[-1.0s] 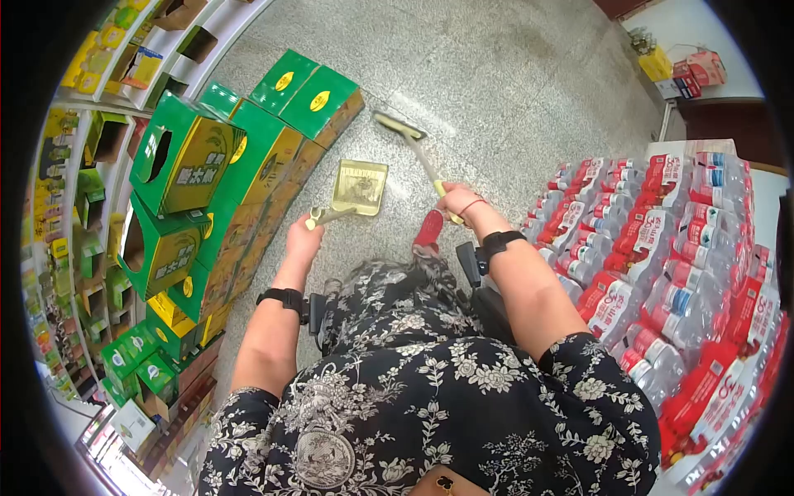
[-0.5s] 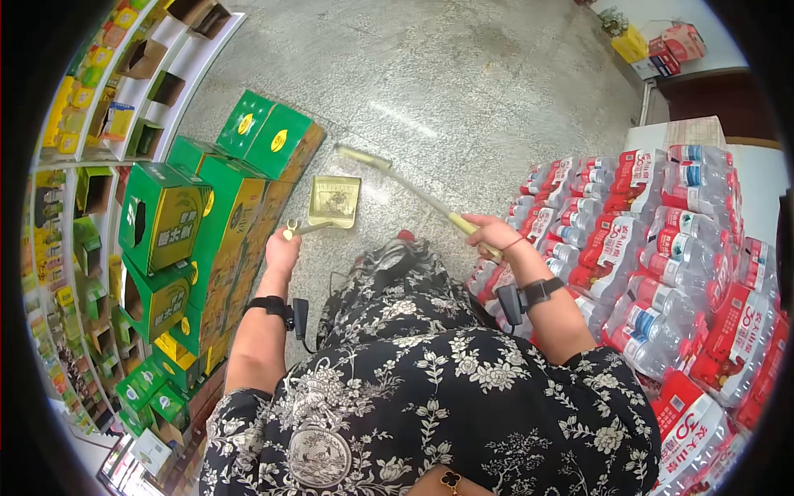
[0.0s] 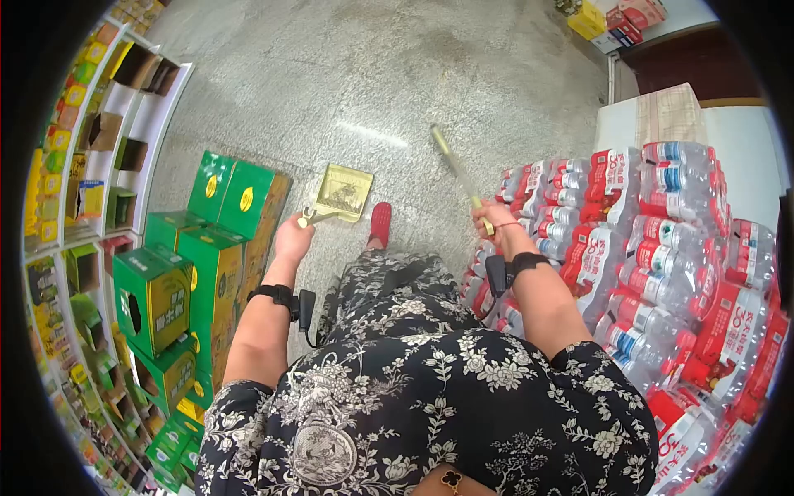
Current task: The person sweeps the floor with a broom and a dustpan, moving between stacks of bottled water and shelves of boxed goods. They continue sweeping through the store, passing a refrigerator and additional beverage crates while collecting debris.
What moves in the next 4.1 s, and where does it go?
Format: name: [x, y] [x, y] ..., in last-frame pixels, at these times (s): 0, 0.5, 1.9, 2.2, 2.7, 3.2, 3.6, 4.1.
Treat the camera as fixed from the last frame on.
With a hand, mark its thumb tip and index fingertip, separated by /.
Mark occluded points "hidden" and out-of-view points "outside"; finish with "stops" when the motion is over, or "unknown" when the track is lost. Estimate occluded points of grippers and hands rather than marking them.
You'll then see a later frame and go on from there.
yellow-green broom: [462, 177] [452, 139] [587, 95] [602, 113] [575, 57] [613, 32] [627, 44] [645, 55]
yellow-green long-handled dustpan: [341, 196] [373, 120] [535, 62] [552, 56] [546, 37] [563, 36] [588, 53] [602, 59]
left hand: [309, 228]/[304, 216] [343, 136]/[342, 125] [515, 51]/[512, 49] [536, 47]/[533, 46] [535, 32]/[536, 34] [570, 45]/[563, 48] [597, 53]/[589, 61] [620, 76]/[610, 81]
right hand: [472, 213]/[474, 205] [501, 185]/[491, 174] [588, 127]/[584, 123] [590, 120]/[592, 121] [597, 84]/[591, 85] [628, 44]/[622, 47] [641, 52]/[632, 55] [660, 65]/[649, 68]

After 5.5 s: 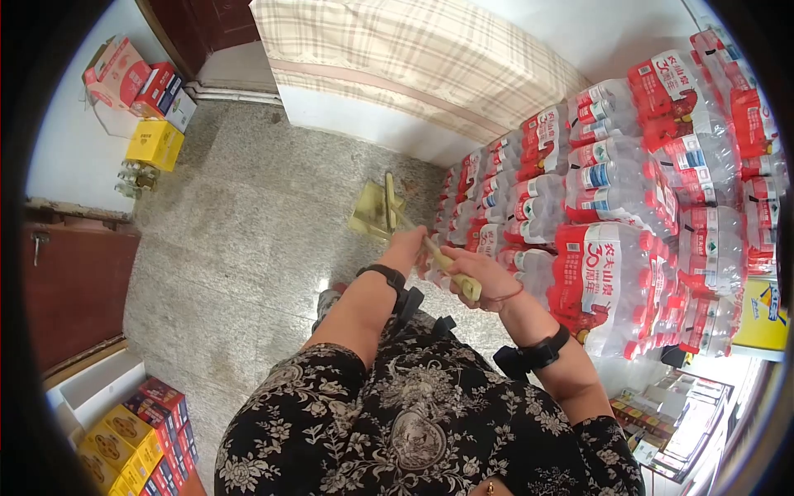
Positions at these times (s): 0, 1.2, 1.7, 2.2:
yellow-green broom: [417, 233] [425, 223] [356, 204] [316, 146]
yellow-green long-handled dustpan: [375, 212] [390, 201] [341, 187] [317, 150]
left hand: [424, 230]/[426, 240] [430, 221]/[432, 227] [372, 200]/[381, 212] [337, 161]/[345, 171]
right hand: [451, 265]/[441, 251] [455, 242]/[444, 233] [382, 210]/[371, 213] [338, 140]/[322, 153]

